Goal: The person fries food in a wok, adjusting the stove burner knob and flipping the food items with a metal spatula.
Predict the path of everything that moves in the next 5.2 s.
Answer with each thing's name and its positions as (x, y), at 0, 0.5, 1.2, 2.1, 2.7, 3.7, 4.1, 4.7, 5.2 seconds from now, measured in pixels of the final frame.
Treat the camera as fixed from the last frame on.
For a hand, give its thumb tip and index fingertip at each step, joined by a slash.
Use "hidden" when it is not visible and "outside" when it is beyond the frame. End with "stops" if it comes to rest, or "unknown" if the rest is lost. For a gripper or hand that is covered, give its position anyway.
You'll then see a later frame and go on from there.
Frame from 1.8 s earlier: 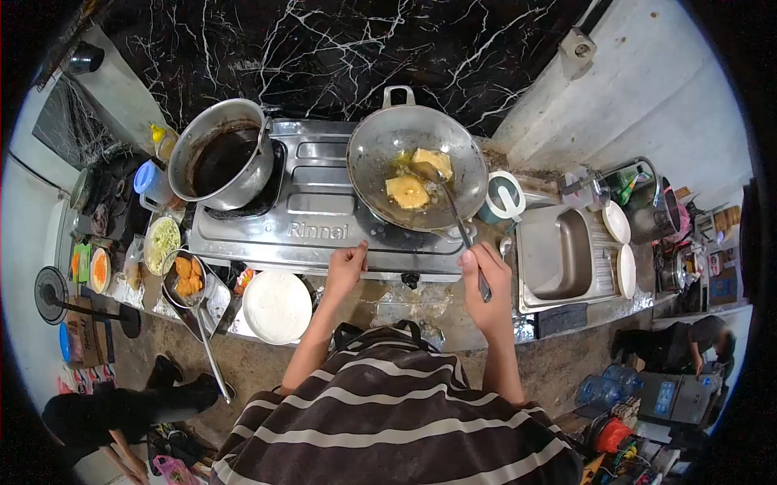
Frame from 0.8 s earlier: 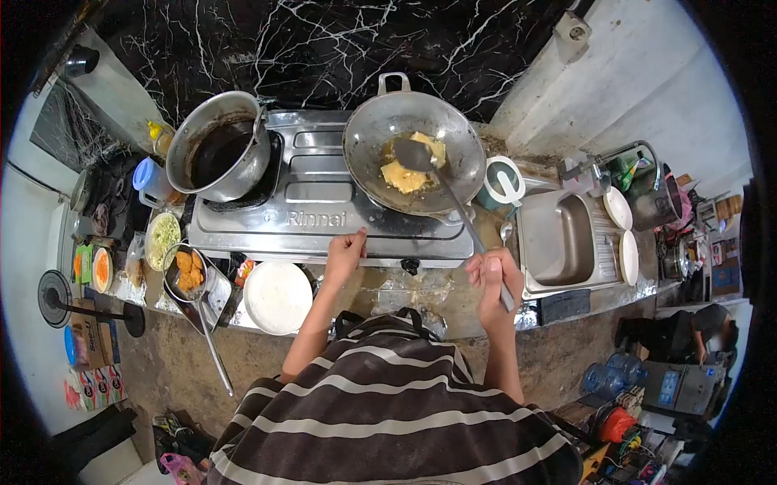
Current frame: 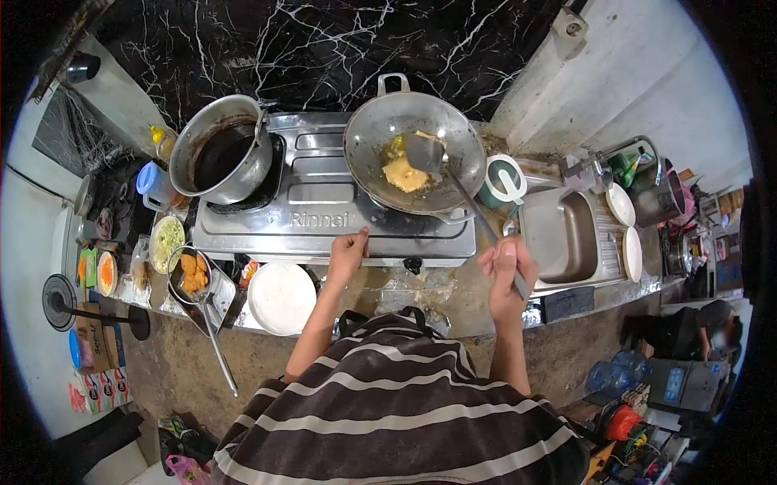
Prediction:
long metal spatula: (474, 210) (483, 198) (473, 193) (482, 196) (484, 201) (481, 138) (483, 157) (475, 189) (494, 181)
battered fritter piece: (404, 175) (404, 175) (404, 175) (404, 175) (404, 175) (404, 175) (398, 168) (396, 157) (396, 158)
right hand: (510, 242)/(491, 256) (525, 237)/(507, 245) (513, 229)/(497, 241) (518, 234)/(497, 253) (522, 238)/(504, 259) (491, 74)/(496, 103) (525, 119)/(517, 136) (525, 174)/(514, 193) (554, 177)/(539, 198)

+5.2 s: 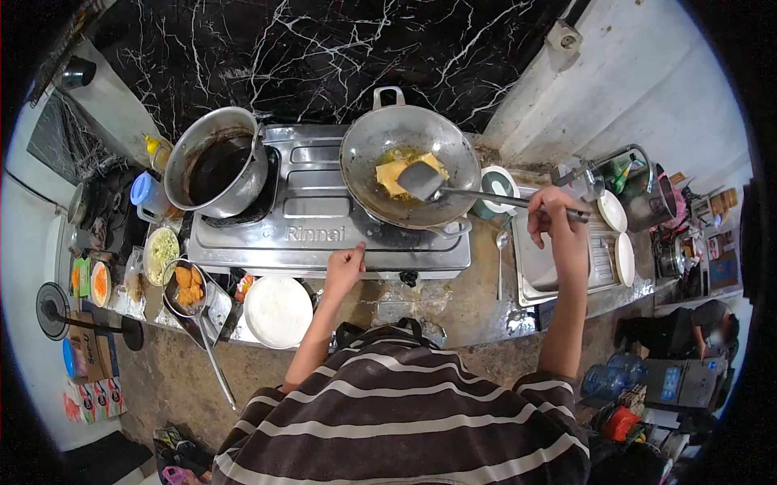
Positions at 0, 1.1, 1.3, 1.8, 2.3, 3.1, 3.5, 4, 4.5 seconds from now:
long metal spatula: (490, 198) (454, 193) (445, 194) (447, 211) (444, 221) (447, 218) (448, 220) (462, 220) (460, 218)
right hand: (550, 192)/(534, 213) (464, 236)/(463, 234) (454, 234)/(452, 230) (456, 249)/(455, 246) (449, 267)/(448, 260) (455, 267)/(453, 261) (457, 270)/(454, 267) (471, 263)/(465, 262) (467, 264)/(463, 260)

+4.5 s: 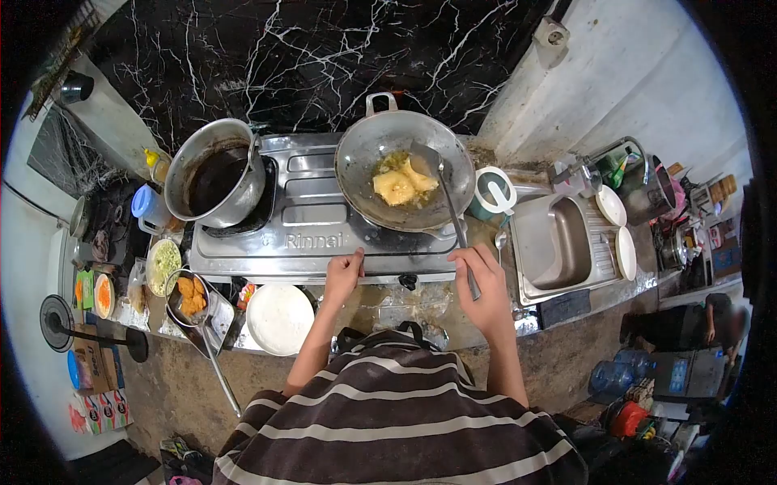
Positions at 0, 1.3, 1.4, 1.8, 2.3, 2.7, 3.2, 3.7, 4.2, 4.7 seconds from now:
long metal spatula: (453, 218) (437, 213) (438, 215) (445, 221) (451, 224) (460, 225) (453, 233) (455, 236) (446, 216) (431, 194)
battered fritter piece: (419, 176) (425, 172) (426, 174) (430, 167) (418, 175) (418, 173) (410, 170) (412, 164) (408, 151) (400, 135)
right hand: (462, 264)/(457, 259) (453, 256)/(448, 254) (454, 256)/(449, 254) (459, 260)/(453, 258) (461, 267)/(456, 263) (467, 276)/(463, 271) (461, 281)/(457, 274) (465, 286)/(461, 279) (458, 266)/(454, 258) (447, 253)/(442, 239)

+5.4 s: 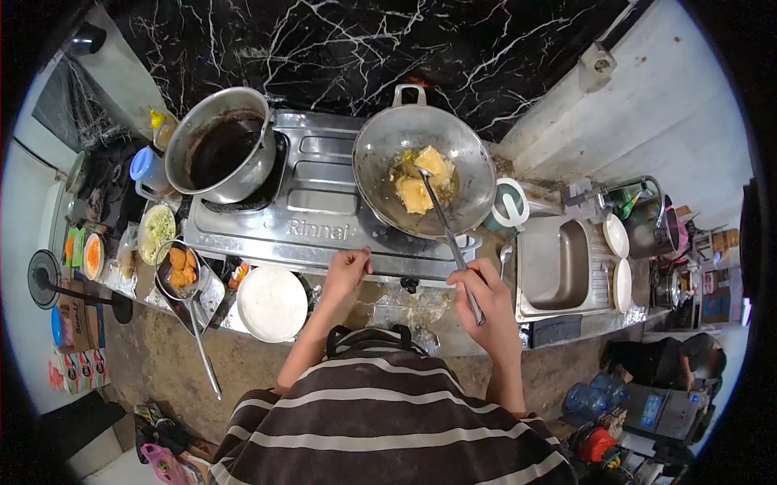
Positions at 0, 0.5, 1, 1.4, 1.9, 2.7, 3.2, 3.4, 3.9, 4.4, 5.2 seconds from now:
long metal spatula: (448, 233) (465, 244) (462, 243) (485, 246) (515, 218) (507, 217) (525, 219) (515, 212) (493, 208) (513, 214) (507, 230)
right hand: (462, 291)/(456, 283) (472, 291)/(469, 281) (468, 293)/(464, 278) (491, 293)/(486, 280) (537, 232)/(530, 236) (543, 204)/(528, 219) (562, 220)/(543, 226) (551, 228)/(533, 228) (529, 223)/(513, 223) (548, 237)/(529, 235) (528, 266)/(516, 260)

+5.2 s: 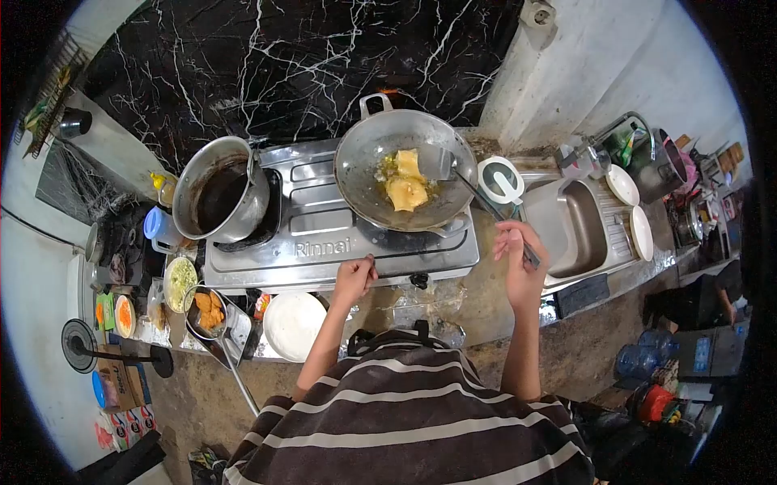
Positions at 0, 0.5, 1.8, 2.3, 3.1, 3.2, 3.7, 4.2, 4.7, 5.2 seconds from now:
long metal spatula: (482, 201) (475, 212) (463, 216) (445, 221) (474, 209) (479, 209) (485, 207) (474, 226) (455, 230) (462, 230)
right hand: (512, 230)/(500, 229) (496, 245)/(489, 240) (479, 251)/(475, 244) (461, 256)/(455, 248) (499, 245)/(489, 243) (507, 242)/(496, 241) (521, 237)/(506, 239) (522, 249)/(504, 264) (510, 252)/(491, 272) (509, 250)/(491, 269)

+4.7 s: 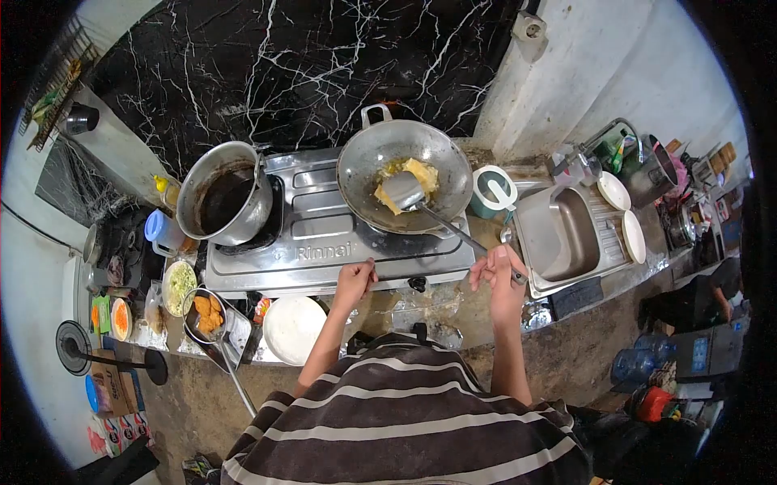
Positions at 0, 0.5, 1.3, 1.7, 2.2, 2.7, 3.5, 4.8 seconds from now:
long metal spatula: (453, 228) (459, 229) (474, 221) (479, 218) (476, 219) (471, 218) (476, 153) (474, 184)
right hand: (505, 248)/(488, 267) (504, 246)/(488, 265) (512, 246)/(495, 260) (512, 245)/(494, 257) (508, 246)/(489, 256) (503, 244)/(486, 255) (475, 102)/(489, 136) (496, 167)/(494, 189)

